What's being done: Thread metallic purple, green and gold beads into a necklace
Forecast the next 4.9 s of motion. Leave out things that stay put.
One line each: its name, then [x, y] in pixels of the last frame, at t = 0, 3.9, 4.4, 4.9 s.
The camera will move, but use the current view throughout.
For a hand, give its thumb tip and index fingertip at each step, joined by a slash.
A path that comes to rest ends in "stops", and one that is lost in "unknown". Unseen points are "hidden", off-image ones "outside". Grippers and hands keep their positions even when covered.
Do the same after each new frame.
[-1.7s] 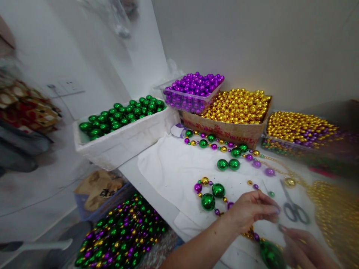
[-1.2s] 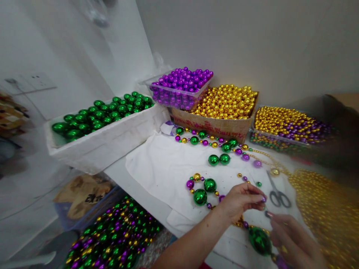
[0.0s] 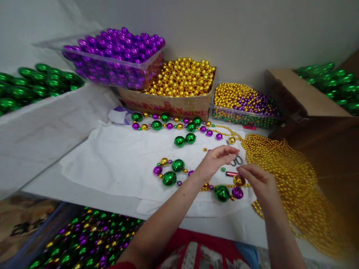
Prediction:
left hand: [234, 156]/[237, 153] [176, 158]/[178, 151] [169, 170]/[165, 162] [154, 174]/[155, 172]

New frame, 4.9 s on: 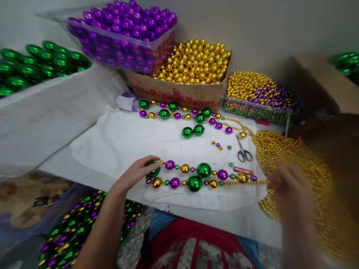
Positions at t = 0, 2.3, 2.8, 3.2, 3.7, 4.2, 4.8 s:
multicolored bead necklace in progress: [196, 177] [188, 179] stops
long beading needle: hidden [222, 151] [206, 163] [203, 164] [205, 167] [209, 166] [206, 143]
large green bead: [187, 132] [188, 139] [185, 140] [186, 141] [190, 144] [197, 152] [205, 154]
left hand: [162, 164]/[162, 162] [188, 136]/[188, 134] [179, 137]/[187, 136] [181, 137]/[188, 139] [185, 142]/[194, 138] [196, 156]/[205, 142] [204, 137]/[215, 135]

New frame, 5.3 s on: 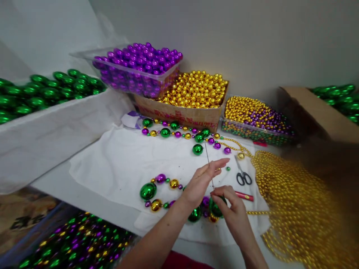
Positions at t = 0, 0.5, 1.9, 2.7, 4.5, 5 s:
multicolored bead necklace in progress: [182, 200] [182, 200] [182, 200] [182, 200] [193, 204] [197, 205]
long beading needle: [209, 166] [244, 178] [210, 186] hidden hidden hidden
large green bead: [218, 205] [244, 214] [230, 232] [230, 232] [227, 200] [223, 199]
small gold bead: [213, 162] [214, 162] [198, 162] [202, 164] [241, 202] [241, 202]
left hand: [214, 165]/[228, 162] [214, 167]/[217, 166] [197, 159]/[200, 158] [201, 163]/[202, 160] [237, 211]/[239, 198] [234, 208]/[230, 199]
right hand: [216, 196]/[213, 198] [244, 196]/[240, 188] [220, 212]/[216, 203] unknown

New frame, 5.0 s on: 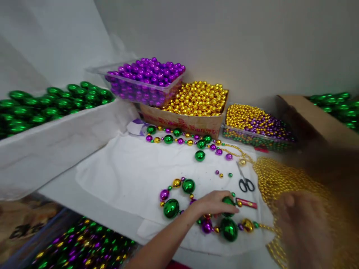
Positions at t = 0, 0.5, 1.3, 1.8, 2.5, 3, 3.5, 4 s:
multicolored bead necklace in progress: [202, 211] [207, 219] stops
long beading needle: hidden hidden [232, 187] [230, 192] [226, 195] [228, 198] [228, 188] [228, 173]
large green bead: [228, 205] [235, 216] stops
medium purple bead: [219, 152] [224, 151] [212, 169] [214, 172] [212, 171] [218, 175] [229, 196] [244, 201]
left hand: [240, 215]/[236, 206] [225, 157]/[228, 155] [208, 168]/[212, 163] [210, 171]/[214, 169] [208, 170]/[211, 168] [214, 176]/[217, 170] [231, 184]/[236, 187] [235, 176]/[244, 180]
right hand: [317, 196]/[308, 202] [267, 206]/[263, 205] [241, 209]/[236, 205] [240, 216]/[235, 210] [239, 219]/[233, 214] [236, 216]/[231, 211] [235, 204]/[237, 194] [243, 208]/[240, 207]

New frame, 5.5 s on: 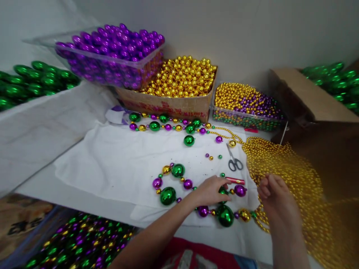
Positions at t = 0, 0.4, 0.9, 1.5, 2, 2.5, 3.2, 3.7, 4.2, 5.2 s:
long beading needle: [282, 143] [260, 151] [255, 155] [254, 158] [253, 161] [249, 163] [216, 173] [216, 174] [217, 174] [216, 159]
large green bead: [222, 195] [218, 197] [216, 199] stops
small green bead: [223, 176] [223, 176] [223, 176] [223, 176] [223, 176] [223, 174] [203, 154] [202, 154] [203, 154] [225, 181]
left hand: [233, 202]/[237, 184] [228, 204]/[226, 194] [229, 199]/[227, 194] [217, 185]/[217, 180] [209, 172]/[212, 171] [223, 177]/[227, 174] [203, 156]/[203, 154] [200, 154]/[202, 152] [203, 155]/[202, 152] [226, 169]/[227, 170]
right hand: [269, 177]/[268, 178] [256, 178]/[255, 177] [254, 177]/[252, 177] [250, 181]/[248, 181] [252, 183]/[251, 183] [254, 182]/[251, 183] [231, 194]/[227, 193] [230, 196]/[226, 195] [231, 196]/[227, 195] [228, 180]/[228, 181]

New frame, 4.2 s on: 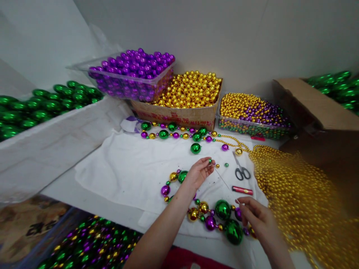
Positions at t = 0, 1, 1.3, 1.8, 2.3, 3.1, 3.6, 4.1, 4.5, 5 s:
long beading needle: [224, 182] [224, 166] [253, 170] [263, 167] [257, 167] [227, 178] [222, 175] [220, 180] [220, 181] [224, 180]
small green bead: [210, 161] [233, 189] [252, 201] [252, 201] [252, 201] hidden hidden hidden hidden hidden
medium gold bead: [238, 152] hidden hidden [240, 147] [219, 166] [210, 168] [206, 161] [204, 159] [205, 159] [210, 162]
left hand: [210, 162]/[210, 159] [233, 176]/[234, 177] [232, 169]/[233, 170] [244, 157]/[247, 152] [219, 163]/[222, 161] [208, 165]/[211, 165] [204, 160]/[208, 159] [203, 158]/[206, 157] [203, 159]/[205, 157] [211, 165]/[210, 155]
right hand: [239, 204]/[235, 204] [236, 188]/[235, 189] [258, 186]/[254, 185] [270, 194]/[264, 192] [265, 185]/[260, 184] [240, 193]/[237, 192] [237, 197]/[232, 194] [235, 203]/[231, 201] [235, 202]/[231, 201] [234, 199]/[231, 196]

